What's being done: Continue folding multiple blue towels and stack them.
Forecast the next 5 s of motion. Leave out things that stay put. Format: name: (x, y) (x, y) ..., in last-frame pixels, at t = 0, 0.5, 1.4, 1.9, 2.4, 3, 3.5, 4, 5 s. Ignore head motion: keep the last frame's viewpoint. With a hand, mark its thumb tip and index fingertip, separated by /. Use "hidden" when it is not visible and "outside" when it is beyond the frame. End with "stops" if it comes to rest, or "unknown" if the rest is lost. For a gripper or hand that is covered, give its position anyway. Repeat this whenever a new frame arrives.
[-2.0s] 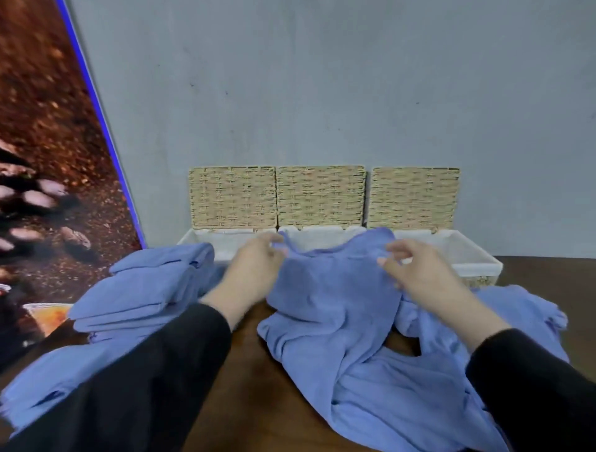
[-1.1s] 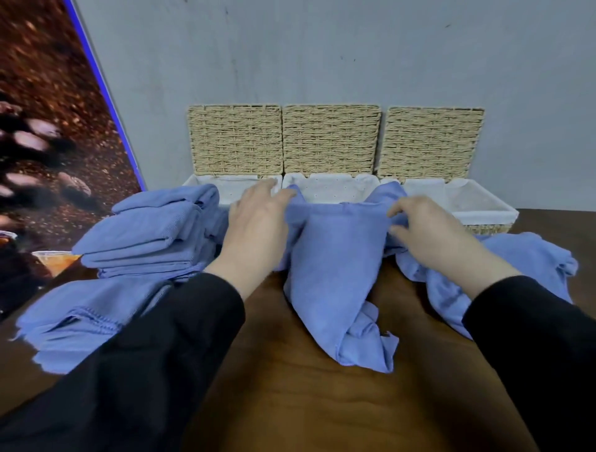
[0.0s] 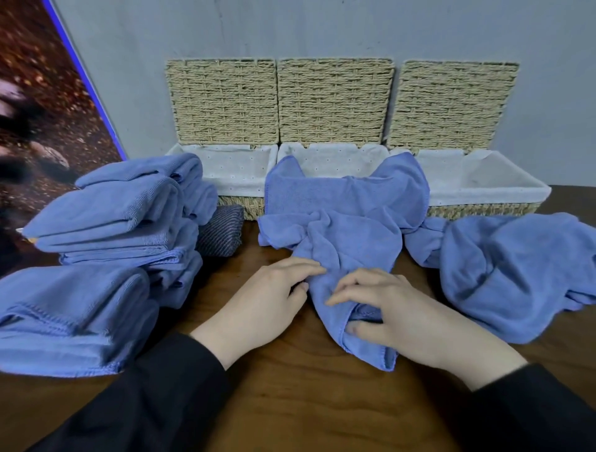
blue towel: (345, 244) (344, 233) (350, 231) (355, 229) (362, 243) (349, 190) (347, 298) (340, 298) (349, 284)
left hand: (304, 281)/(325, 267) (357, 308)/(348, 258) (344, 233)/(332, 236) (294, 195)/(297, 210) (252, 232)/(249, 254) (227, 160)/(233, 188) (260, 333)/(241, 353) (288, 337)/(290, 324) (316, 238)/(315, 225)
right hand: (345, 325)/(324, 312) (365, 259)/(363, 271) (330, 269)/(341, 277) (435, 199)/(427, 217) (490, 249)/(507, 280) (531, 217)/(494, 228) (455, 364)/(468, 387) (398, 382)/(395, 366) (412, 158)/(428, 170)

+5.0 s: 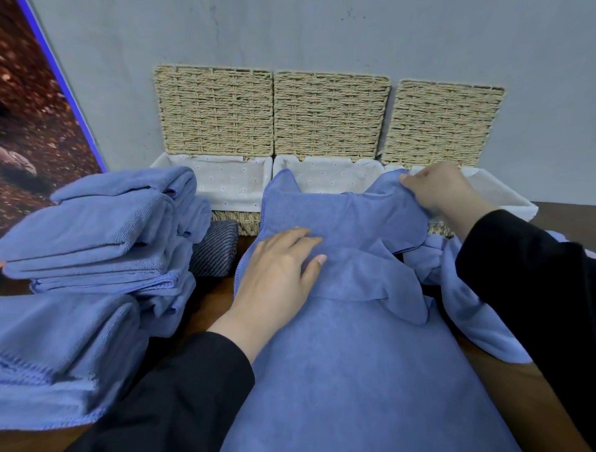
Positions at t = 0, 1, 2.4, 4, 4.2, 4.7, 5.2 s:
blue towel: (349, 303) (356, 338) (361, 382) (361, 414) (357, 410) (334, 415) (325, 411)
left hand: (319, 257)/(315, 243) (355, 286)/(347, 293) (262, 358)/(292, 348) outside outside outside (276, 433)/outside
right hand: (408, 175)/(425, 188) (373, 295)/(369, 292) (451, 359)/(433, 374) outside outside outside (420, 398)/(412, 385)

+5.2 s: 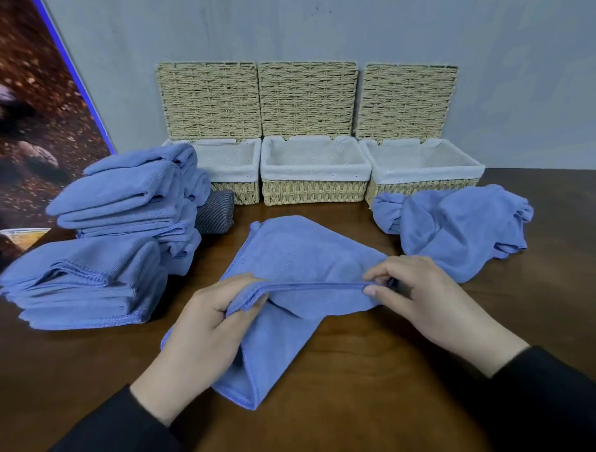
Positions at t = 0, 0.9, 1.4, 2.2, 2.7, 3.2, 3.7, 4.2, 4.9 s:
blue towel: (293, 294) (247, 251) (294, 208) (328, 260) (319, 288) (311, 282) (311, 277) (311, 285) (317, 284)
left hand: (258, 297)/(252, 321) (104, 157)/(130, 190) (76, 49)/(108, 120) (203, 145)/(208, 149) (306, 282)/(300, 247) (325, 348)/(317, 330) (248, 344)/(276, 322) (198, 293)/(208, 294) (225, 230)/(218, 207)
right hand: (366, 293)/(362, 288) (443, 240)/(415, 241) (537, 73)/(539, 100) (448, 120)/(448, 109) (339, 302)/(329, 262) (342, 369)/(338, 347) (387, 346)/(361, 324) (436, 278)/(426, 278) (398, 223)/(404, 219)

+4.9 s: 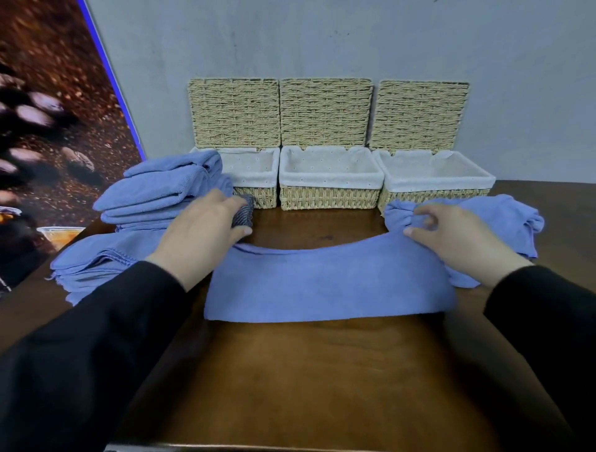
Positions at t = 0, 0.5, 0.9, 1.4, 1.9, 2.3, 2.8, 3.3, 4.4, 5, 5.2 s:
blue towel: (331, 282) (332, 289) (305, 315) (331, 311) (332, 306) (328, 292) (336, 301) (339, 293) (338, 299) (336, 282) (340, 291)
left hand: (248, 229)/(242, 208) (313, 284)/(319, 262) (303, 272)/(270, 270) (321, 267)/(320, 245) (299, 323)/(312, 288) (299, 341)/(310, 317) (297, 306)/(299, 327) (308, 242)/(291, 248) (326, 296)/(328, 273) (302, 271)/(306, 263) (306, 249)/(305, 239)
right hand: (409, 228)/(415, 225) (360, 283)/(356, 267) (345, 270)/(351, 265) (345, 252)/(338, 235) (371, 318)/(346, 318) (359, 365)/(341, 350) (380, 298)/(370, 322) (354, 240)/(382, 253) (355, 327)/(333, 285) (353, 281)/(349, 272) (359, 264)/(360, 265)

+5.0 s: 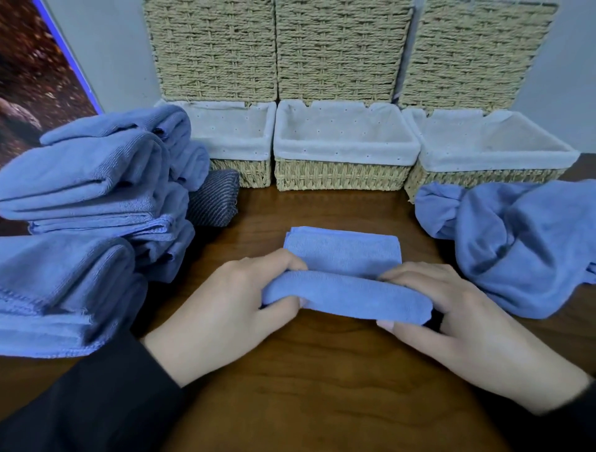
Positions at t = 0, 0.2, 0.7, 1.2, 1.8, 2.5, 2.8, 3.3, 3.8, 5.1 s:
blue towel: (345, 280) (349, 292) (352, 298) (356, 290) (350, 235) (104, 204) (98, 211) (41, 235) stops
blue towel: (523, 242) (523, 242) (523, 242) (523, 242) (523, 242) (523, 242) (523, 242) (523, 242) (545, 231) (328, 258)
left hand: (302, 300)/(308, 286) (309, 269)/(307, 252) (326, 305)/(336, 266) (323, 334)/(331, 247) (289, 210)/(253, 153) outside outside/(3, 227) outside/(88, 251) (443, 238)/(433, 204) (323, 220)/(326, 221)
right hand: (380, 323)/(372, 299) (393, 302)/(392, 299) (397, 293)/(359, 280) (380, 330)/(364, 268) (387, 195)/(352, 212) outside/(1, 186) outside (155, 247)/(150, 199) (477, 231)/(522, 196) (373, 226)/(374, 199)

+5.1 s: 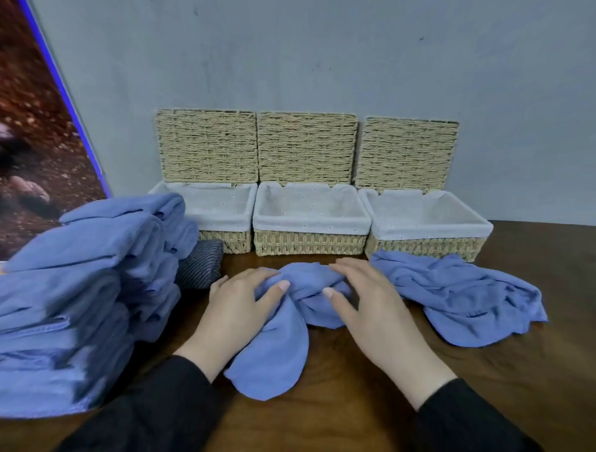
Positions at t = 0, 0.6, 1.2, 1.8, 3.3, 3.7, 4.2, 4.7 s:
blue towel: (289, 317) (293, 305) (294, 311) (321, 323) (313, 294) (318, 254) (322, 256) (309, 263)
left hand: (287, 284)/(291, 285) (261, 272)/(273, 278) (256, 257)/(244, 283) (324, 235)/(298, 263) (213, 208)/(205, 233) (291, 217)/(295, 212) (299, 291)/(287, 303) (256, 256)/(256, 251)
right hand: (327, 288)/(329, 265) (337, 277)/(338, 301) (361, 268)/(351, 268) (327, 293)/(338, 297) (436, 225)/(424, 247) (356, 241)/(353, 236) (333, 340)/(336, 331) (358, 292)/(339, 274)

